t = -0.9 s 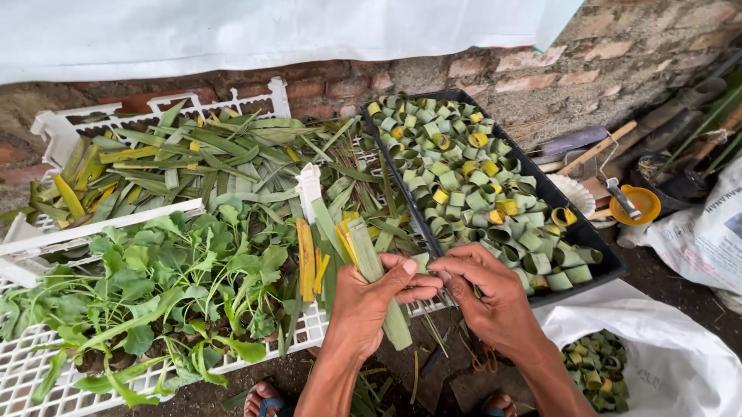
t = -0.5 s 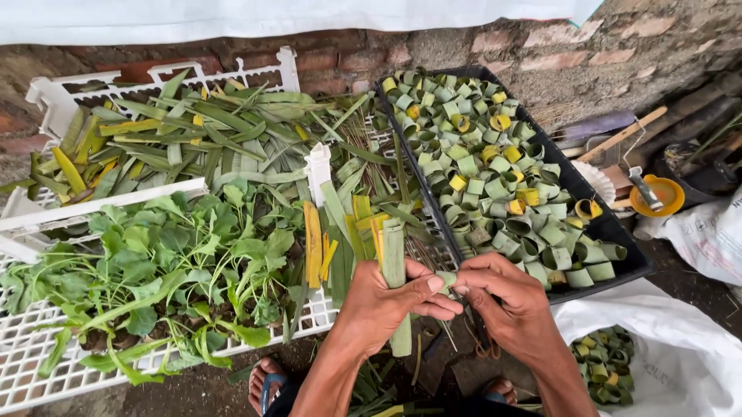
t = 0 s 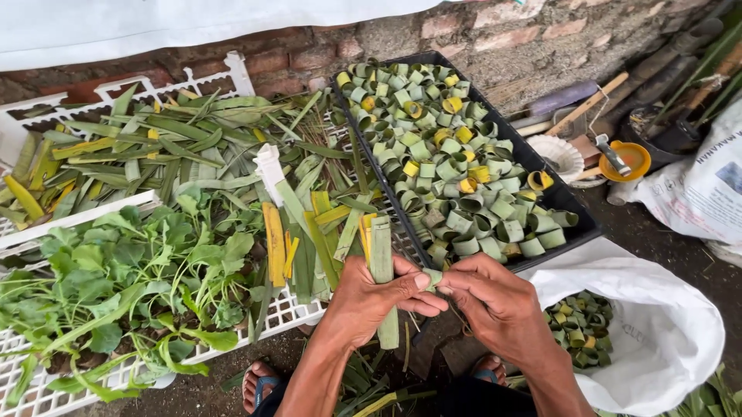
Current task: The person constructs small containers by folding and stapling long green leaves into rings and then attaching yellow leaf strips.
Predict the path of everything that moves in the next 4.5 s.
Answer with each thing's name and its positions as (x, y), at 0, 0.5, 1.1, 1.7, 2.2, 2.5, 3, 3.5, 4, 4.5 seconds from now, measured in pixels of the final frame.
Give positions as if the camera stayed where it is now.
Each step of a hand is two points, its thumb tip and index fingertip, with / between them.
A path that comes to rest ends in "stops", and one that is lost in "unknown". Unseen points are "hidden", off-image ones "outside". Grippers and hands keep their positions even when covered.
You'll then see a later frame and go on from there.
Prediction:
bunch of green and yellow leaf strips: (381, 273) (409, 275) (349, 262) (351, 258) (375, 241) (361, 252) (375, 274) (370, 260) (382, 264) (354, 250)
small green leaf ring: (431, 278) (434, 257) (393, 250) (423, 234) hidden hidden hidden hidden hidden hidden
single green leaf strip: hidden hidden hidden hidden hidden (382, 271) (410, 279) (407, 264) (425, 284) (404, 267)
left hand: (428, 282)/(432, 277) (417, 271)/(424, 268) (394, 260)/(388, 253) (395, 257)/(391, 239) (396, 234)/(405, 219) (397, 251)/(403, 243) (420, 272)/(418, 275) (410, 262)/(411, 261) (426, 283)/(420, 275) (390, 254)/(382, 223)
right hand: (448, 292)/(437, 273) (438, 272)/(434, 258) (418, 256)/(413, 253) (430, 237)/(429, 236) (541, 215)/(536, 197) (485, 227)/(465, 220) (429, 246)/(436, 219) (455, 235)/(470, 197) (437, 244)/(429, 235) (416, 270)/(412, 256)

